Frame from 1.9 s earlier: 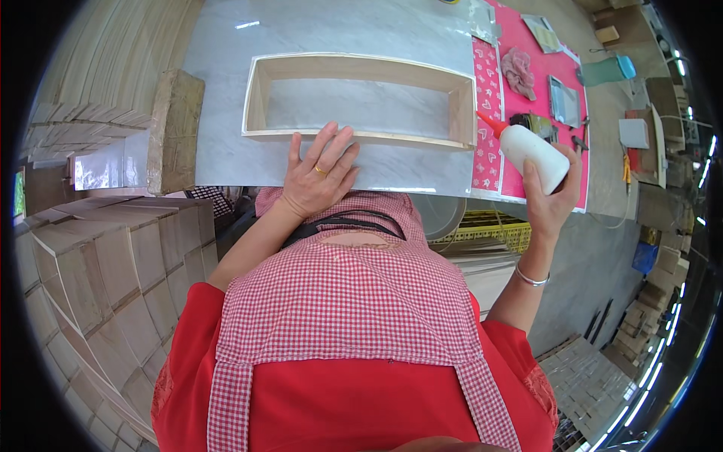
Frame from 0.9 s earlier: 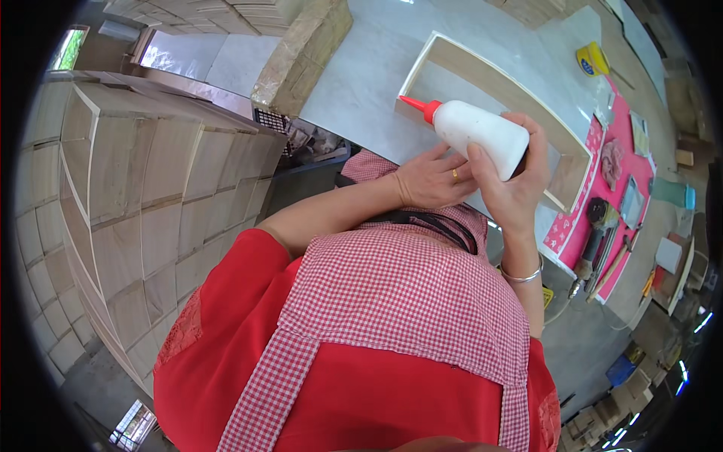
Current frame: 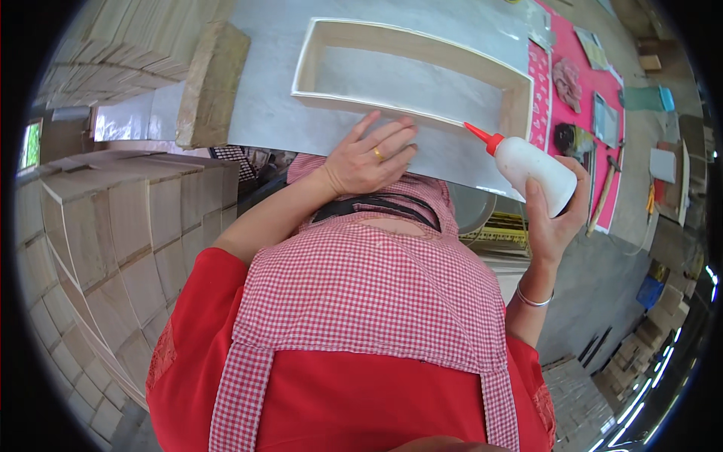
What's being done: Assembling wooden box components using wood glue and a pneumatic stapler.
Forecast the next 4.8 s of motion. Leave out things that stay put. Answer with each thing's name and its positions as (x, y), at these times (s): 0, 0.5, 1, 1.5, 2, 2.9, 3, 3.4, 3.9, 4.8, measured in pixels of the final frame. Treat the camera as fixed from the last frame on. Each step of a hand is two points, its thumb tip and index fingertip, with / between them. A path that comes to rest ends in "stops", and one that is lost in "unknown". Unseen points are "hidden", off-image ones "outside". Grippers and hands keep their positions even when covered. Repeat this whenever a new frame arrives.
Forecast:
white glue bottle with red nozzle: (532, 173) (566, 201) (567, 105) (547, 71) stops
thin rectangular plywood panel: hidden hidden hidden hidden (503, 325) (614, 211) (576, 129) (395, 68) (398, 69) (420, 79)
left hand: (401, 165)/(412, 151) (397, 164)/(407, 150) (395, 170)/(405, 153) (384, 162)/(392, 143) (388, 157)/(394, 137) (389, 166)/(399, 153) (370, 159)/(372, 143) (302, 108)/(285, 89) (301, 99)/(291, 87) (290, 100)/(282, 88)
right hand: (528, 180)/(560, 159) (567, 205)/(589, 195) (562, 113)/(582, 120) (598, 202)/(606, 207) (489, 316)/(486, 339) (572, 249)/(607, 253) (557, 215)/(607, 178) (486, 129)/(476, 38) (472, 118)/(462, 39) (536, 153)/(542, 148)

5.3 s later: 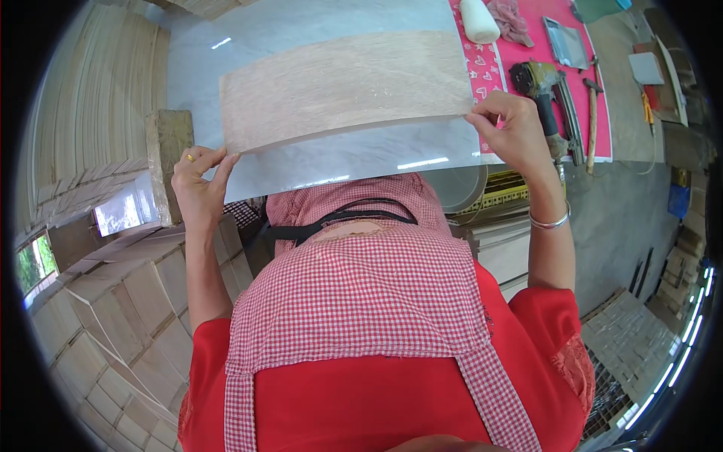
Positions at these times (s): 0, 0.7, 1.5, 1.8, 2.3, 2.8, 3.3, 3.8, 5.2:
rectangular wooden box frame: (346, 96) (338, 99) (335, 99) (339, 99) (300, 114) (338, 95) (300, 109) (275, 116) (358, 78)
thin rectangular plywood panel: (346, 85) (336, 89) (331, 87) (335, 87) (296, 103) (333, 84) (297, 100) (270, 104) (369, 61)
pneumatic stapler: (546, 99) (543, 89) (543, 133) (541, 133) (535, 126) (465, 124) (458, 122) (344, 137) (508, 157)
left hand: (231, 159)/(222, 149) (387, 103)/(368, 56) (409, 96)/(393, 45) (414, 110)/(402, 58) (279, 162)/(247, 83) (292, 139)/(265, 88) (282, 139)/(248, 90) (269, 156)/(245, 109) (242, 20)/(242, 17)
right hand: (474, 118)/(482, 118) (536, 110)/(555, 89) (531, 153)/(542, 147) (529, 158)/(538, 150) (521, 160)/(532, 139) (455, 151)/(471, 139) (447, 155)/(463, 137) (348, 187)/(359, 142) (501, 195)/(512, 158)

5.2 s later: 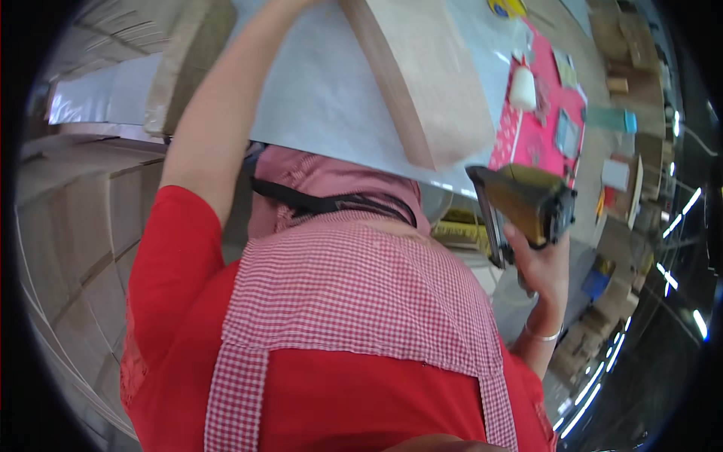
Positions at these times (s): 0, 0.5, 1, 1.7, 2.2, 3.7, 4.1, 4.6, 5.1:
rectangular wooden box frame: (415, 81) (420, 97) (421, 101) (409, 86) (429, 100) (430, 115) (415, 113) (407, 114) (398, 105)
thin rectangular plywood panel: (433, 73) (436, 92) (437, 96) (423, 75) (430, 92) (433, 107) (422, 104) (418, 101) (410, 90)
pneumatic stapler: (523, 206) (532, 199) (529, 192) (536, 189) (551, 192) (531, 193) (509, 196) (458, 195) (464, 173)
left hand: outside outside outside outside (355, 112)/(365, 74) (399, 152)/(417, 84) (356, 164)/(340, 62) (362, 148)/(346, 58) (364, 152)/(332, 56)
right hand: (506, 231)/(520, 207) (512, 222)/(526, 200) (512, 209)/(521, 198) (516, 206)/(527, 189) (540, 204)/(540, 208) (506, 209)/(515, 203) (488, 219)/(498, 201) (425, 234)/(444, 205) (430, 214)/(449, 186)

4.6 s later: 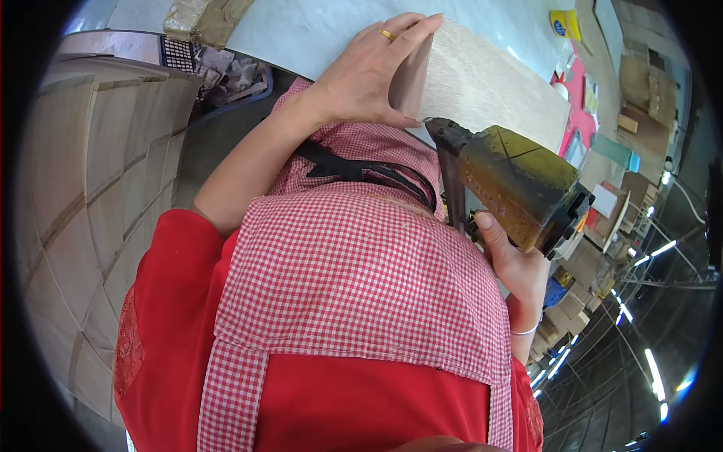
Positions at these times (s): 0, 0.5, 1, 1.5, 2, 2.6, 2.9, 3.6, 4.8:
rectangular wooden box frame: (480, 96) (473, 85) (464, 78) (462, 82) (465, 2) outside outside (136, 444) (96, 380)
thin rectangular plywood panel: (495, 88) (491, 76) (480, 60) (474, 77) outside outside outside (135, 438) hidden
pneumatic stapler: (511, 189) (525, 167) (519, 98) (560, 113) (578, 169) (558, 178) hidden hidden hidden
left hand: (414, 113)/(442, 20) (414, 118)/(424, 11) (411, 120)/(424, 16) (412, 118)/(422, 13) (303, 14)/(379, 67) (345, 24)/(329, 6) (269, 45)/outside (158, 451)/outside (137, 410)/(129, 402)
right hand: (473, 219)/(493, 194) (491, 202)/(508, 179) (501, 151)/(514, 133) (537, 150)/(541, 143) (558, 187)/(577, 181) (546, 173)/(562, 178) (560, 143)/(580, 146) (515, 56)/(555, 53) (462, 79)/(487, 42)

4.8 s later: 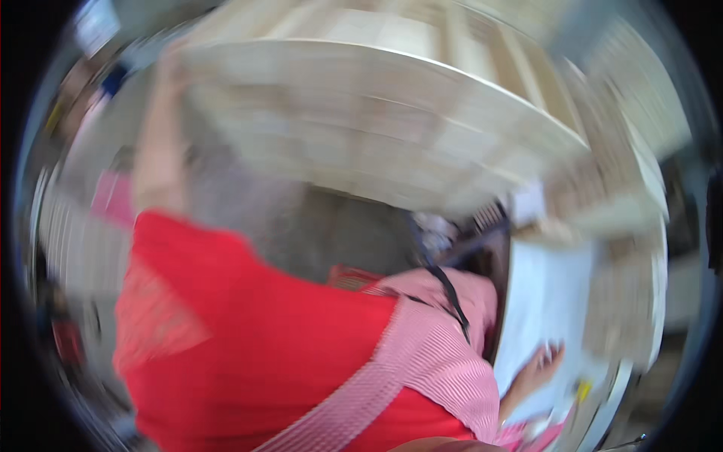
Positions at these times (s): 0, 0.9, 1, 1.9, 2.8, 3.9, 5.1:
thick stack of small wooden boards: hidden (604, 334) (604, 334) (607, 333) (546, 355) stops
left hand: (176, 51)/(185, 48) (438, 228)/(420, 241) (480, 248)/(461, 258) (516, 314)/(515, 311) (526, 364)/(557, 334) stops
right hand: (543, 347)/(563, 341) (583, 352)/(586, 362) (589, 350)/(586, 357) (606, 339)/(590, 348) (525, 369)/(554, 375) (533, 367)/(552, 370) (540, 358)/(558, 364)

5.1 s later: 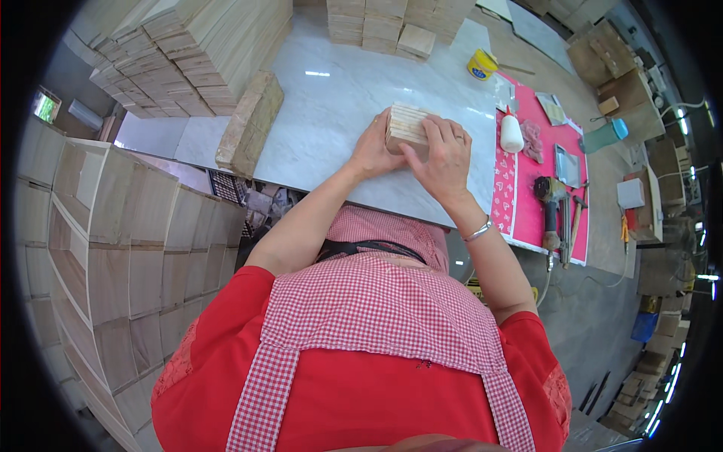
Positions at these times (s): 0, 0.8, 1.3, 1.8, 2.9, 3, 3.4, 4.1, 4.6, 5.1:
thick stack of small wooden boards: (409, 131) (409, 143) (422, 135) (426, 132) (420, 130) (421, 130) (422, 132) (429, 146) (431, 146) (424, 142)
thin stack of small wooden boards: (416, 42) (416, 42) (427, 47) (430, 42) (465, 148) (465, 147) (468, 146) (426, 121) (427, 123) (427, 109)
left hand: (413, 158)/(393, 107) (417, 167)/(402, 127) (425, 166)/(407, 118) (426, 164)/(406, 116) (423, 163)/(403, 116) (423, 163)/(403, 116) (423, 165)/(404, 118) (422, 183)/(406, 114) (430, 176)/(402, 112) (425, 171)/(399, 109)
right hand: (408, 148)/(425, 123) (428, 52)/(447, 55) (414, 32)/(435, 35) (426, 30)/(444, 30) (477, 144)/(484, 140) (474, 146)/(482, 143) (475, 148)/(481, 144) (460, 132)/(444, 126) (470, 143)/(435, 126) (466, 136)/(446, 118)

